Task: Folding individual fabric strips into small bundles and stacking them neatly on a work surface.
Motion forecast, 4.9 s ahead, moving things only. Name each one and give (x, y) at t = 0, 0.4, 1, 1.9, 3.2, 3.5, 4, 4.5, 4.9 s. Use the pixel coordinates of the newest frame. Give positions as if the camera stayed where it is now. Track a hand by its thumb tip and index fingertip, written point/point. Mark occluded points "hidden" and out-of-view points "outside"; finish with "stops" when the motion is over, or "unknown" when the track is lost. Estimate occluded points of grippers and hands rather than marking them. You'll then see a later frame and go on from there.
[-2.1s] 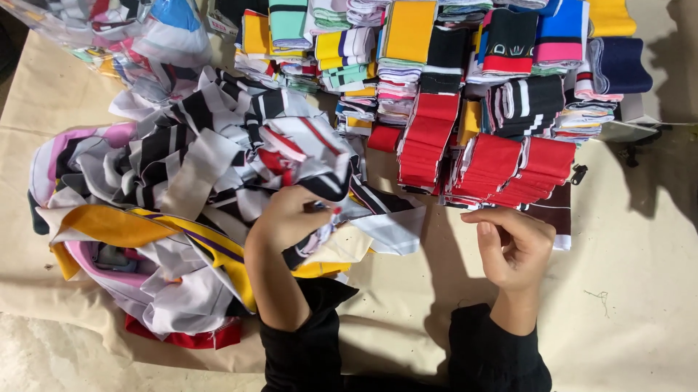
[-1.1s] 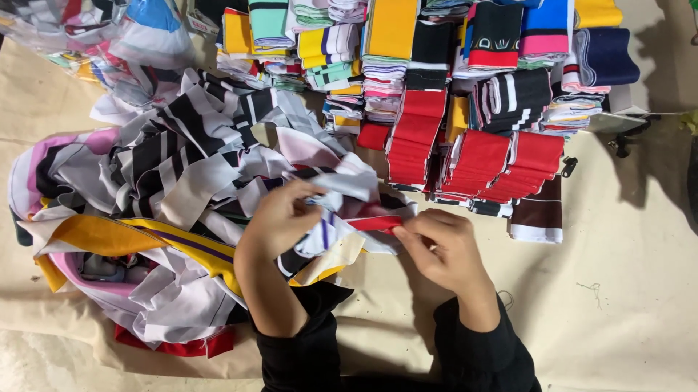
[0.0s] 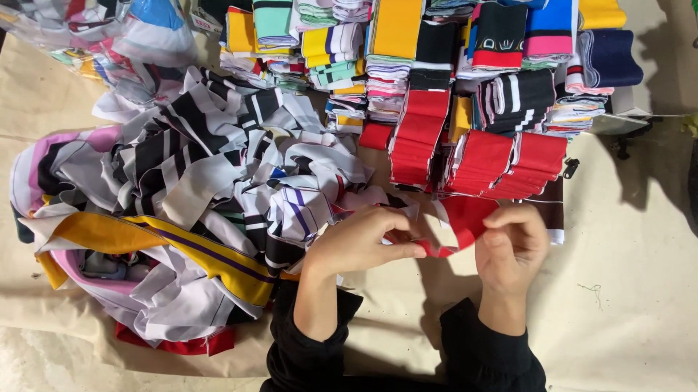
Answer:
red fabric strip with white edge: (453, 225) (430, 219) (431, 222) (446, 228) (471, 227) (412, 240) (427, 223) (433, 222) (420, 224)
left hand: (427, 255)/(431, 245) (419, 243)/(422, 216) (435, 255)/(431, 229) (442, 255)/(436, 199) (418, 256)/(391, 252) (413, 224)/(393, 234) (411, 218)/(406, 182) (407, 253)/(419, 205) (388, 227)/(422, 224)
right hand: (496, 231)/(497, 228) (434, 239)/(459, 200) (443, 243)/(449, 210) (452, 250)/(458, 218) (561, 210)/(565, 209) (408, 270)/(446, 238) (435, 226)/(429, 219) (444, 210)/(444, 210) (451, 202)/(434, 225)

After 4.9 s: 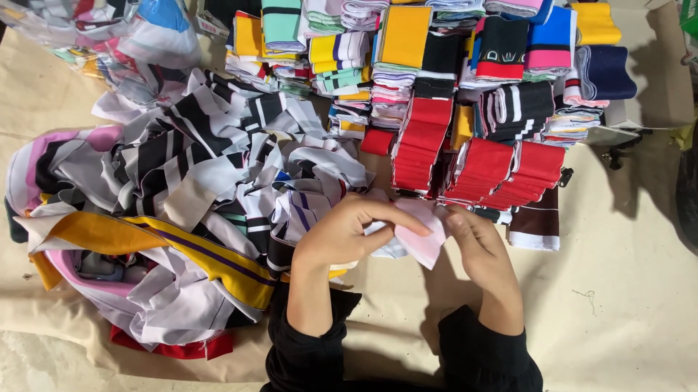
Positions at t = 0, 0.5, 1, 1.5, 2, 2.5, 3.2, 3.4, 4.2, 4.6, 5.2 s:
red fabric strip with white edge: (421, 230) (423, 223) (423, 223) (428, 222) (432, 247) (417, 249) (420, 240) (422, 239) (418, 232) (422, 233) (428, 238)
left hand: (390, 232)/(425, 230) (430, 234)/(410, 225) (446, 238)/(440, 221) (441, 226)/(442, 204) (432, 291)/(406, 267) (451, 253)/(446, 214) (423, 204)/(436, 195) (426, 205)/(441, 197) (433, 202)/(445, 201) (433, 202)/(447, 202) (428, 215)/(442, 203)
right hand: (451, 209)/(434, 231) (453, 219)/(448, 216) (458, 217)/(445, 216) (451, 223)/(450, 216) (468, 225)/(469, 222) (451, 213)/(451, 210) (447, 224)/(445, 221) (443, 226)/(441, 223) (462, 228)/(459, 220) (463, 222)/(457, 218) (465, 220)/(463, 218)

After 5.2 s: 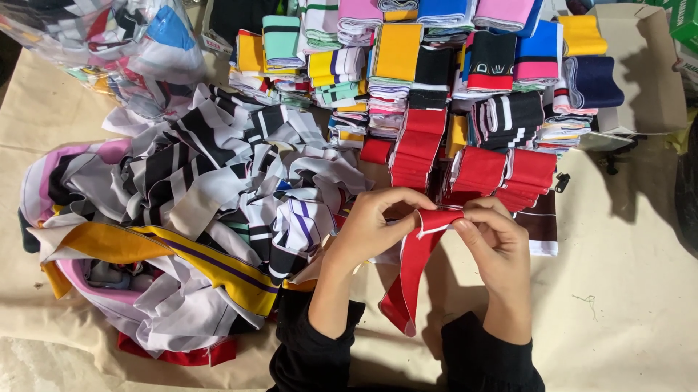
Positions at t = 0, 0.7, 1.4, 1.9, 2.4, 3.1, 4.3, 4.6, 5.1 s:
red fabric strip with white edge: (421, 240) (422, 236) (430, 231) (437, 216) (431, 223) (426, 230) (428, 233) (426, 225) (432, 233)
right hand: (457, 221)/(456, 220) (450, 221)/(458, 203) (455, 216)/(460, 214) (452, 212)/(441, 184) (449, 219)/(446, 215) (455, 223)/(447, 218) (452, 217)/(449, 207) (439, 230)/(447, 206) (455, 221)/(455, 215)

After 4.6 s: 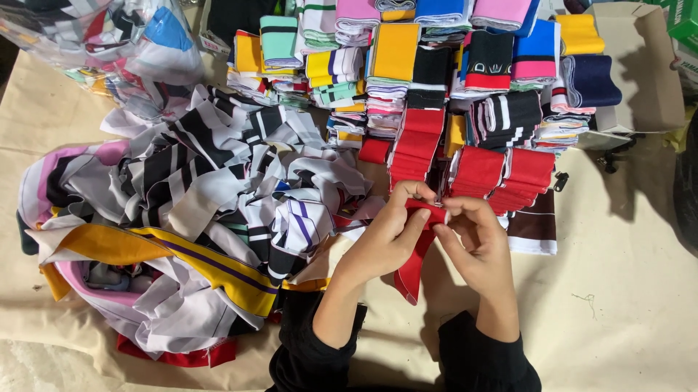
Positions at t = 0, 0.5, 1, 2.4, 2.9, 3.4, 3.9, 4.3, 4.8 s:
left hand: (422, 214)/(431, 197) (422, 220)/(436, 205) (416, 201)/(435, 198) (417, 212)/(432, 201) (416, 203)/(432, 198) (421, 200)/(438, 192) (423, 199)/(437, 191) (430, 203)/(440, 189) (413, 203)/(433, 191)
right hand: (439, 229)/(446, 205) (454, 220)/(454, 214) (456, 219)/(446, 222) (442, 222)/(438, 214) (457, 216)/(440, 218) (448, 214)/(441, 196) (450, 215)/(452, 201) (439, 226)/(442, 210) (448, 217)/(448, 210)

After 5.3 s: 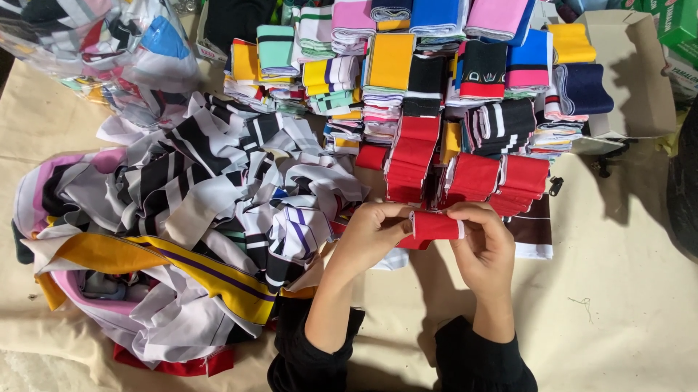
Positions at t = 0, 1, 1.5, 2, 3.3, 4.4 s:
red fabric strip with white edge: (433, 226) (422, 215) (426, 215) (420, 216) (418, 216) (480, 188)
left hand: (421, 223)/(431, 213) (421, 206)/(432, 193) (436, 213)/(437, 195) (427, 211)/(427, 195) (413, 215)/(424, 187) (428, 210)/(420, 184)
right hand: (449, 224)/(451, 215) (436, 236)/(458, 182) (428, 243)/(464, 185) (428, 227)/(429, 208) (444, 226)/(439, 195) (490, 194)/(512, 191)

